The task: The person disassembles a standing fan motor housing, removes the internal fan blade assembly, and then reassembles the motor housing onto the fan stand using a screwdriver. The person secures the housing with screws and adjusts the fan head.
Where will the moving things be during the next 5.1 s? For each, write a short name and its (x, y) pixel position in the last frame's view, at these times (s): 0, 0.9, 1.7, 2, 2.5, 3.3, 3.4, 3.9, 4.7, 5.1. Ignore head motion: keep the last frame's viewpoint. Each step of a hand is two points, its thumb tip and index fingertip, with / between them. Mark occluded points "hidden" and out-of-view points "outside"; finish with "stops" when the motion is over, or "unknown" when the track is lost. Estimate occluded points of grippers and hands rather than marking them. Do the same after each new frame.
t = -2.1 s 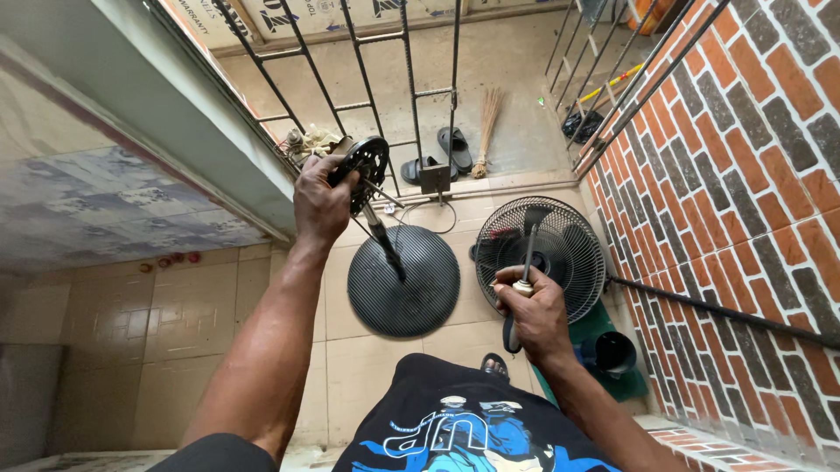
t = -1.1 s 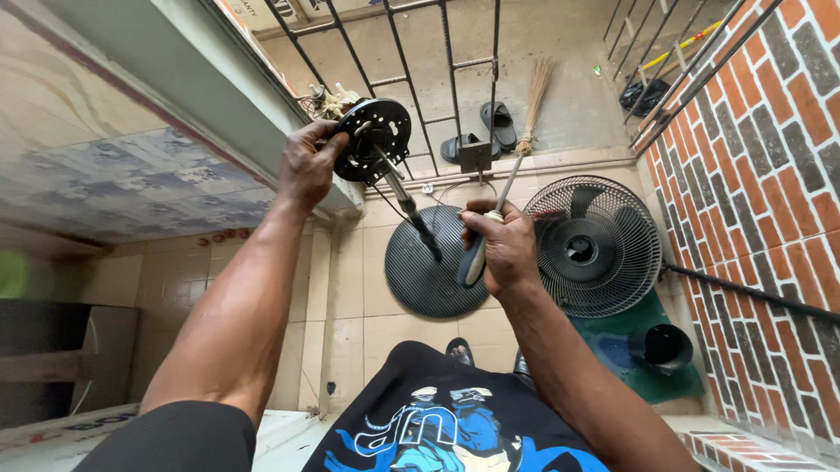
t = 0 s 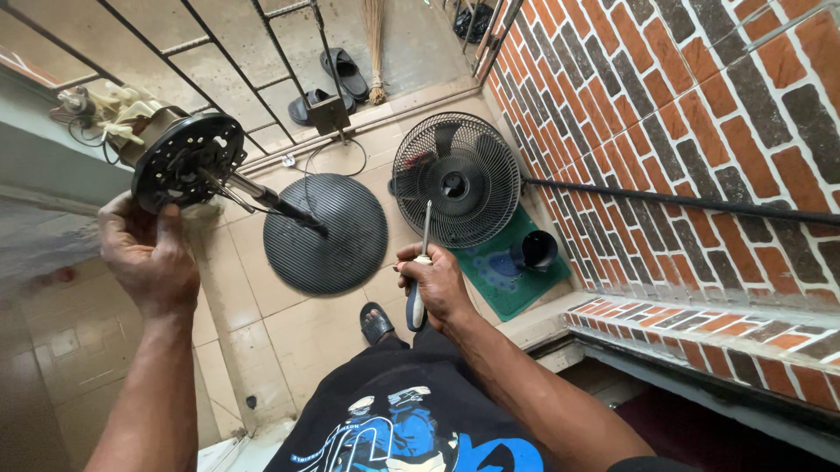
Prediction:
screwdriver with dark blue and white handle: (421, 264) (420, 278) (468, 268) (519, 251) (547, 249) (534, 242) (538, 246) (517, 300) (478, 287) (417, 297)
black motor housing cover with orange mark: (535, 250) (535, 250) (535, 250) (535, 250) (535, 250) (535, 250) (555, 242) (515, 308) (421, 219) (290, 229)
standing fan motor head on its pole: (168, 151) (160, 125) (186, 142) stops
left hand: (171, 202)/(153, 198) (166, 201)/(135, 192) (430, 278)/(442, 277) (468, 268)/(476, 265) (459, 237)/(464, 244) (439, 274)/(442, 270) (440, 277)/(444, 273) (471, 304)/(466, 316) (353, 243)/(380, 213) (180, 306)/(236, 247)
right hand: (399, 266)/(401, 255) (397, 281)/(397, 270) (450, 274)/(448, 267) (500, 251)/(499, 248) (531, 245)/(536, 250) (522, 236)/(529, 239) (526, 241)/(535, 240) (492, 286)/(495, 286) (456, 290)/(440, 273) (384, 299)/(370, 292)

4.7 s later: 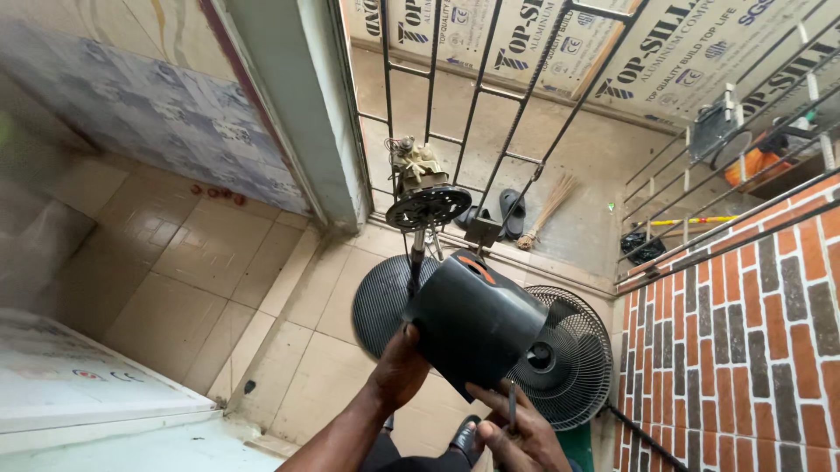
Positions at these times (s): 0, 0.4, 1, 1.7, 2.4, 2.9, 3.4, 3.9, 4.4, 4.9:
screwdriver with dark blue and white handle: (512, 430) (451, 415) (461, 371) (435, 325) (399, 308) (405, 330) (410, 305) (376, 179) (381, 155) (401, 187)
black motor housing cover with orange mark: (475, 324) (342, 284) (211, 233) hidden hidden (250, 172) (263, 150) (318, 145) (360, 154) (360, 164)
left hand: (409, 324)/(444, 305) (238, 311)/(307, 279) (102, 280)/(180, 229) unknown
right hand: (488, 422)/(477, 393) (418, 401)/(406, 384) (435, 347)/(425, 330) (394, 325)/(390, 309) (357, 301)/(361, 284) (371, 314)/(380, 293) (374, 289)/(386, 267) (331, 163)/(354, 149) (360, 123)/(365, 152) (348, 128)/(349, 162)

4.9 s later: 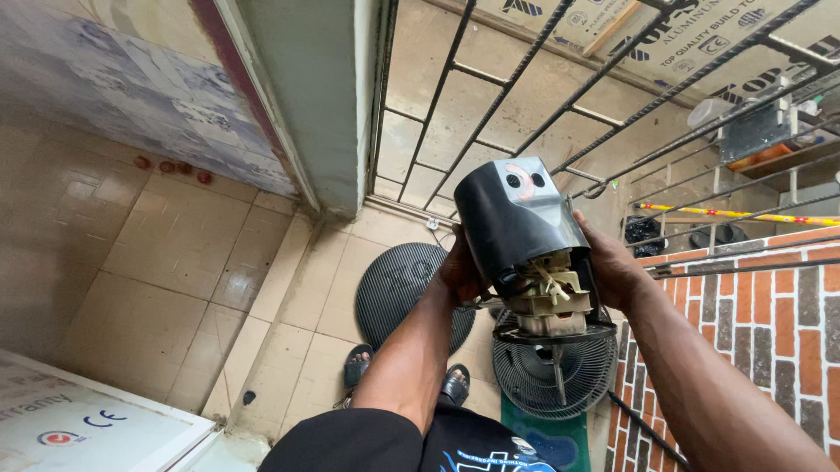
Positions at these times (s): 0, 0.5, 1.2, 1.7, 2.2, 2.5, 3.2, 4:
screwdriver with dark blue and white handle: (616, 290) (621, 324) (523, 353) (558, 371) (607, 395) (592, 386) (590, 379) (669, 342)
black motor housing cover with orange mark: (518, 216) (522, 218) (515, 215) (538, 227) (560, 254) (563, 244) (553, 239) (490, 186)
standing fan motor head on its pole: (551, 302) (559, 299) (563, 292) (555, 307) (554, 330) (555, 330) (552, 319) (561, 299)
left hand: (455, 226)/(505, 226) (462, 238)/(517, 234) (465, 241)/(510, 243) (476, 239)/(513, 238) (493, 241)/(522, 240) (498, 232)/(528, 242) (487, 225)/(538, 229) (430, 202)/(475, 192)
right hand: (579, 211)/(545, 231) (600, 315)/(583, 294) (532, 317)/(524, 312) (541, 315)/(529, 318) (580, 384)/(578, 349) (587, 356)/(569, 344) (593, 348)/(573, 338) (621, 327)/(617, 310)

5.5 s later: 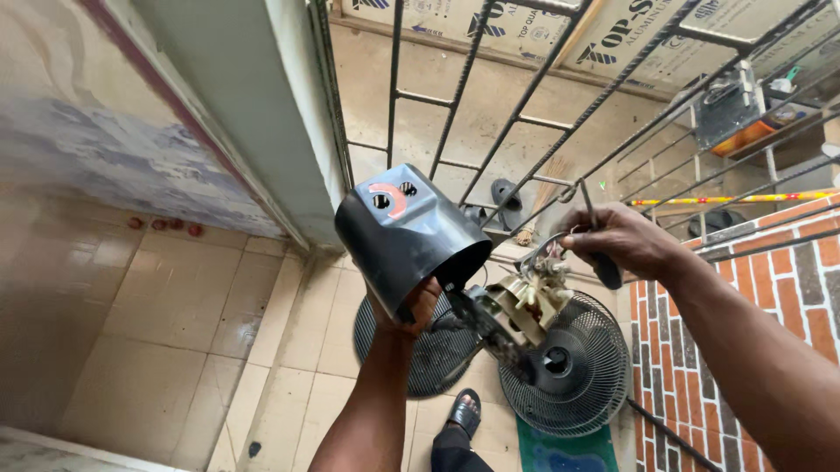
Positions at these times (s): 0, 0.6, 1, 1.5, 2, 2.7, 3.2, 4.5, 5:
screwdriver with dark blue and white handle: (596, 239) (586, 327) (550, 307) (572, 317) (589, 368) (545, 318) (547, 301) (564, 364) (567, 357)
black motor housing cover with orange mark: (411, 239) (420, 233) (391, 249) (386, 248) (387, 239) (361, 212) (428, 218) (483, 283) (476, 272)
standing fan motor head on its pole: (522, 308) (510, 306) (498, 299) (491, 297) (488, 299) (485, 302) (489, 303) (515, 347) (514, 334)
left hand: (346, 254)/(398, 230) (381, 254)/(420, 236) (347, 285)/(401, 270) (340, 285)/(389, 258) (336, 277)/(388, 255) (309, 243)/(365, 228) (378, 248)/(422, 231) (434, 270)/(459, 269) (434, 282)/(453, 276)
right hand: (560, 242)/(553, 246) (557, 316)/(550, 309) (534, 283)/(523, 252) (548, 295)/(546, 298) (554, 345)/(562, 315) (523, 309)/(510, 295) (527, 294)/(522, 291) (553, 332)/(538, 313) (535, 331)/(555, 296)

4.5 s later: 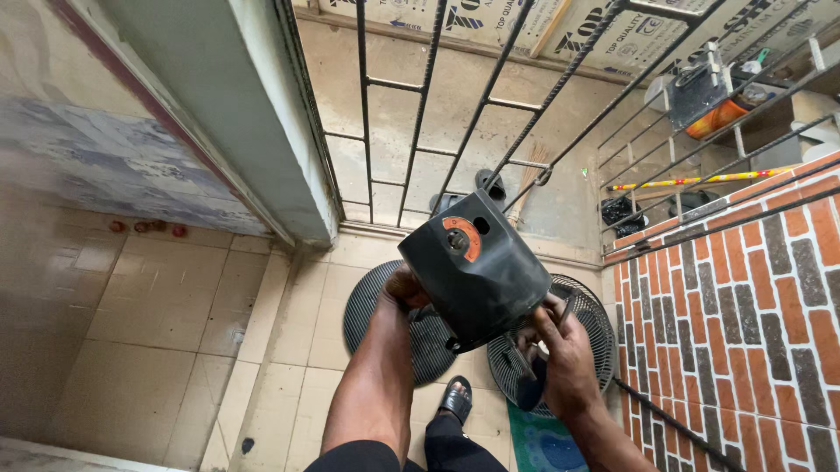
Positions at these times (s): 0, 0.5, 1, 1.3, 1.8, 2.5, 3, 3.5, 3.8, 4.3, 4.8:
screwdriver with dark blue and white handle: (551, 338) (553, 331) (555, 304) (549, 297) (556, 310) (539, 327) (556, 330) (563, 327) (557, 329) stops
standing fan motor head on its pole: (505, 325) (504, 313) (491, 320) (491, 310) (500, 311) (500, 309) (508, 309) (515, 311) (509, 312) stops
left hand: (427, 259)/(452, 257) (427, 270)/(445, 263) (420, 244)/(438, 237) (437, 230)/(428, 225) (428, 228)/(417, 237) (434, 209)/(443, 226) (447, 222)/(452, 230) (448, 217)/(453, 233) (459, 224)/(450, 236) (457, 227)/(451, 239) (447, 223)/(450, 235)
right hand: (539, 308)/(526, 293) (521, 307)/(540, 275) (506, 321)/(525, 254) (508, 311)/(531, 252) (526, 305)/(546, 261) (504, 342)/(550, 275) (525, 326)/(560, 273) (529, 327)/(563, 273) (521, 330)/(555, 276) stops

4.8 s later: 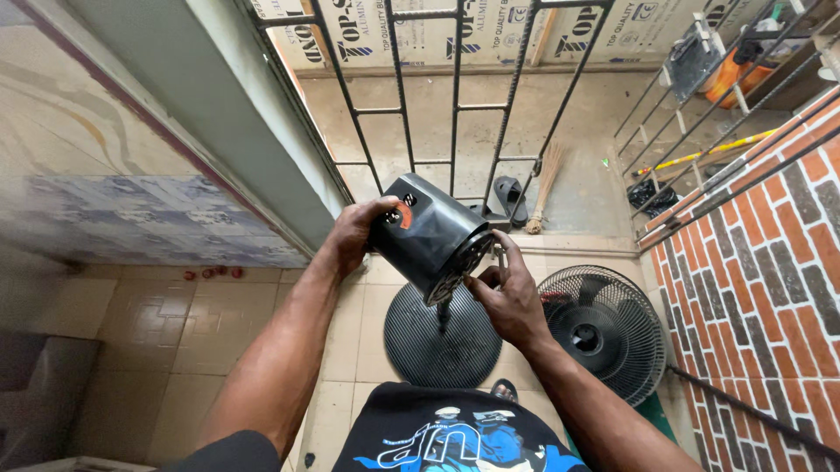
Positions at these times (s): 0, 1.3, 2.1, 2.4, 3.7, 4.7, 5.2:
black motor housing cover with orange mark: (428, 235) (432, 235) (432, 233) (428, 233) (444, 222) stops
left hand: (393, 199)/(404, 211) (385, 201)/(404, 216) (371, 206)/(399, 217) (373, 211)/(387, 208) (433, 286)/(406, 235) (417, 246)/(431, 261) (403, 233)/(433, 253)
right hand: (467, 280)/(497, 232) (469, 271)/(491, 229) (471, 261)/(480, 232) (468, 262)/(482, 243) (468, 285)/(480, 185) (469, 238)/(476, 236) (469, 238)/(484, 213)

